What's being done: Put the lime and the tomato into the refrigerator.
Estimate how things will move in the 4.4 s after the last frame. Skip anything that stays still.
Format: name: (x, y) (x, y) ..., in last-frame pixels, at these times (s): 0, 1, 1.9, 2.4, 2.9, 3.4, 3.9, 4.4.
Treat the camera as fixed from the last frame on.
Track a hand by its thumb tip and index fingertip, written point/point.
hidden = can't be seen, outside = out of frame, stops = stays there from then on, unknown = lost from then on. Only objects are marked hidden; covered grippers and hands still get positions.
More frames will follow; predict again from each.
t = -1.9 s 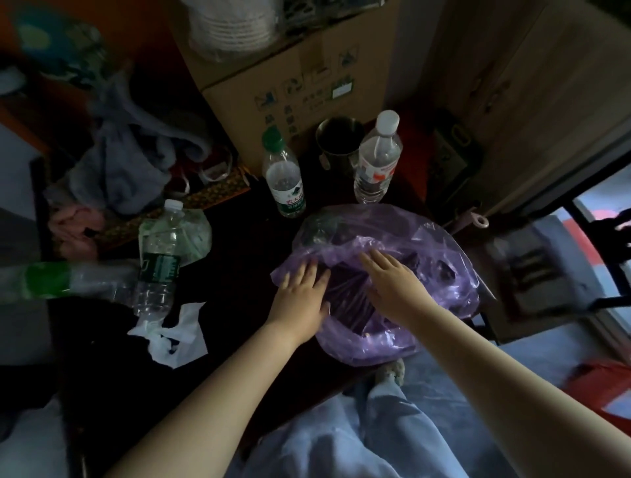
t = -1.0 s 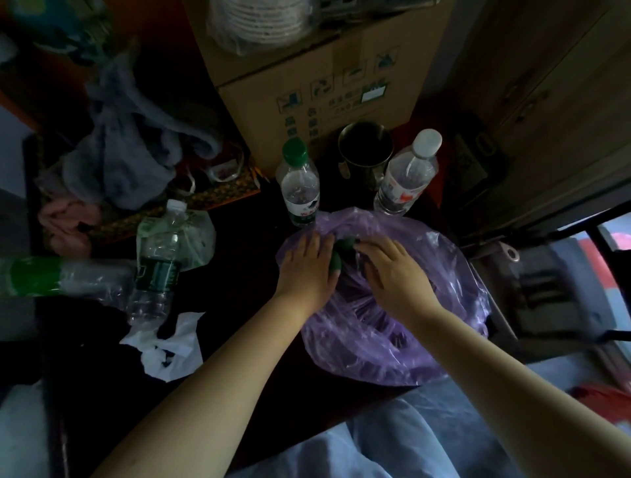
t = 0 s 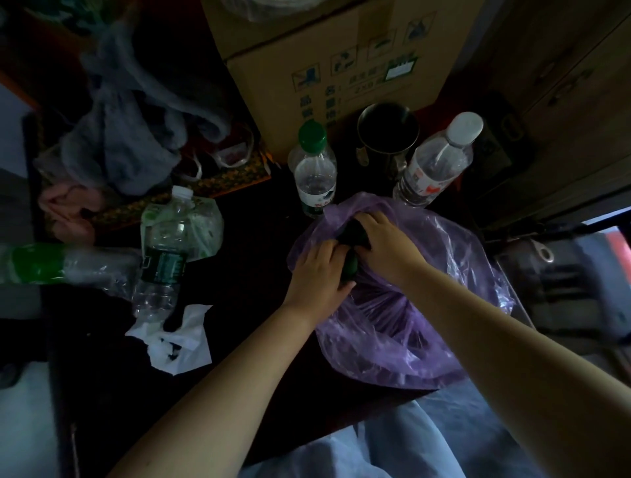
green lime: (348, 264) (343, 292) (507, 441) hidden hidden hidden hidden hidden
green lime: (355, 235) (376, 284) (600, 475) hidden hidden hidden hidden hidden
purple plastic bag: (402, 294) (391, 323) (391, 323) (391, 323) (391, 323) (391, 323) (391, 323) hidden
left hand: (353, 284)/(343, 250) (345, 313)/(339, 271) outside/(539, 411) unknown
right hand: (357, 247)/(355, 215) (377, 301)/(384, 261) outside unknown

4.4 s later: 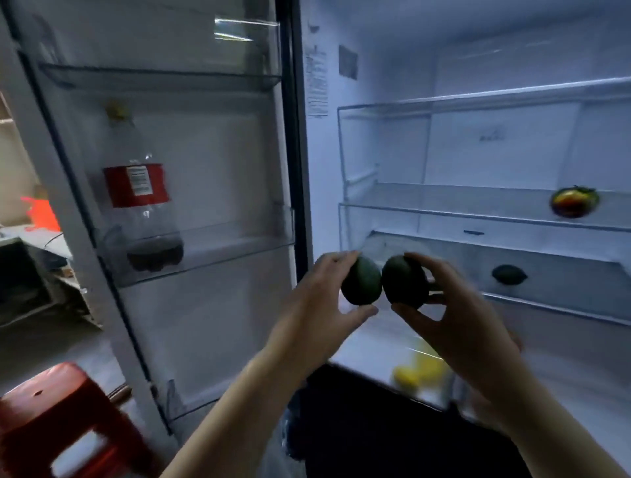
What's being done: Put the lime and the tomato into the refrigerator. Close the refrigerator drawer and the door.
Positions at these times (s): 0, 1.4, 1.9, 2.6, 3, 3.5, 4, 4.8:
green lime: (361, 281) (487, 278) (483, 275) (483, 270) stops
green lime: (405, 282) (553, 290) (554, 288) (544, 280) stops
clear fridge drawer with lemons: (394, 365) (394, 365) (394, 365) (394, 365) (394, 365) (381, 334) stops
clear fridge drawer with oranges: (552, 394) (552, 394) (552, 394) (552, 394) (552, 394) (597, 404) (595, 407) (586, 393)
left hand: (379, 307)/(364, 247) (499, 278)/(493, 253) (493, 275)/(486, 254) (492, 277)/(480, 251) (481, 294)/(470, 265) (460, 339)/(453, 317) (440, 366)/(450, 338) (439, 359)/(453, 333)
right hand: (392, 309)/(399, 256) (542, 285)/(556, 270) (548, 283)/(562, 266) (540, 281)/(555, 263) (514, 294)/(527, 274) (481, 342)/(491, 326) (484, 369)/(492, 344) (486, 355)/(488, 338)

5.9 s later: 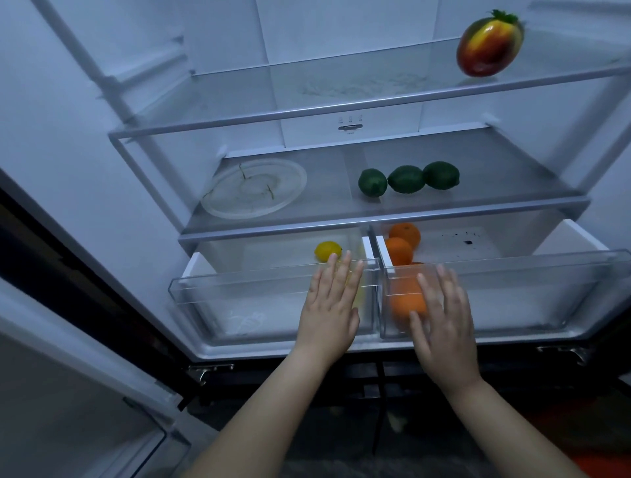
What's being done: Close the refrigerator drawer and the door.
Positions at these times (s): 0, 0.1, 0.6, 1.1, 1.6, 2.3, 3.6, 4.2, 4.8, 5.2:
clear fridge drawer with lemons: (276, 296) (273, 296) (275, 278) (275, 272) (275, 272) (300, 254) stops
clear fridge drawer with oranges: (493, 288) (494, 288) (477, 258) (471, 244) (474, 242) (488, 263) stops
dark left-hinged fridge door: (69, 404) (69, 404) (69, 404) (69, 404) (69, 404) (69, 404) outside outside outside outside
left hand: (352, 309)/(353, 262) (353, 309)/(349, 264) (348, 291)/(347, 242) (348, 280)/(342, 232) (356, 283)/(345, 235) (343, 318)/(328, 283) outside outside outside outside
right hand: (412, 309)/(421, 272) (412, 316)/(419, 277) (406, 279)/(409, 241) (405, 274)/(402, 232) (408, 282)/(405, 240) (382, 303)/(378, 264) outside outside outside outside

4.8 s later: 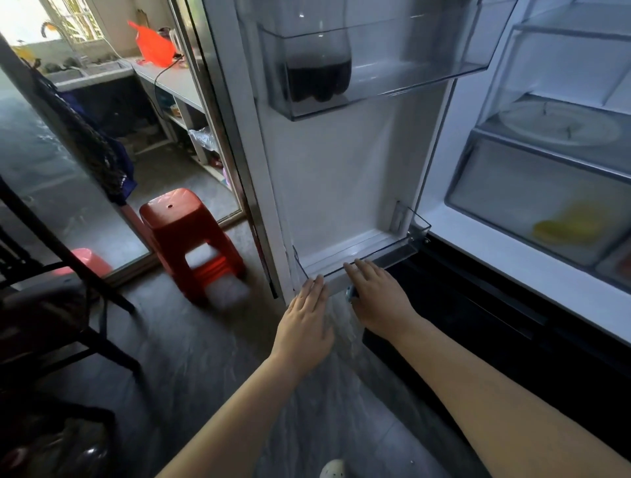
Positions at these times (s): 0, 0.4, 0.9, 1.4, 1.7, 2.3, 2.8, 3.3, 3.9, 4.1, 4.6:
dark left-hinged fridge door: (345, 138) (366, 159) (387, 177) (526, 194) (614, 186) outside outside outside outside outside outside
left hand: (332, 319)/(325, 277) (363, 361)/(360, 313) (364, 371)/(357, 315) (439, 377)/(452, 321) (491, 374)/(522, 324) (578, 310)/(626, 251) (582, 299)/outside (599, 287)/outside (592, 252)/outside (593, 251)/outside outside
right hand: (350, 293)/(347, 255) (381, 335)/(369, 296) (429, 358)/(419, 321) (521, 360)/(544, 313) (556, 347)/(580, 300) (597, 310)/outside (600, 290)/outside (614, 280)/outside outside outside outside

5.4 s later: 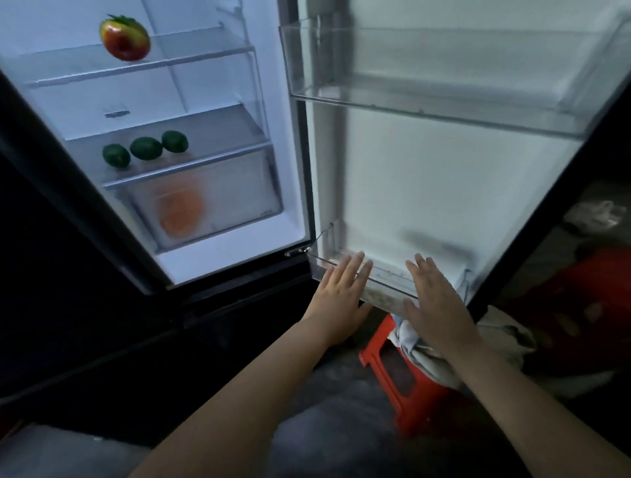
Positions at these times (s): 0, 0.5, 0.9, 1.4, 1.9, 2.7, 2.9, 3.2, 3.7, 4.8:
dark right-hinged fridge door: (434, 158) (429, 180) (432, 193) (399, 223) (347, 245) (224, 230) (190, 224) (190, 199) (190, 145) (178, 103)
left hand: (370, 299)/(369, 257) (409, 315)/(407, 277) (382, 328)/(386, 286) (331, 365)/(333, 316) (282, 411)/(291, 359) (201, 429)/(202, 370) (191, 422)/(193, 361) (167, 385)/(146, 334) (153, 353)/(130, 304) (136, 249)/(99, 206)
right hand: (405, 300)/(409, 264) (434, 323)/(434, 294) (411, 340)/(412, 308) (348, 386)/(344, 343) (340, 429)/(327, 384) (257, 396)/(261, 345) (223, 388)/(216, 333) (200, 352)/(176, 307) (185, 277)/(160, 232) (178, 232)/(141, 190)

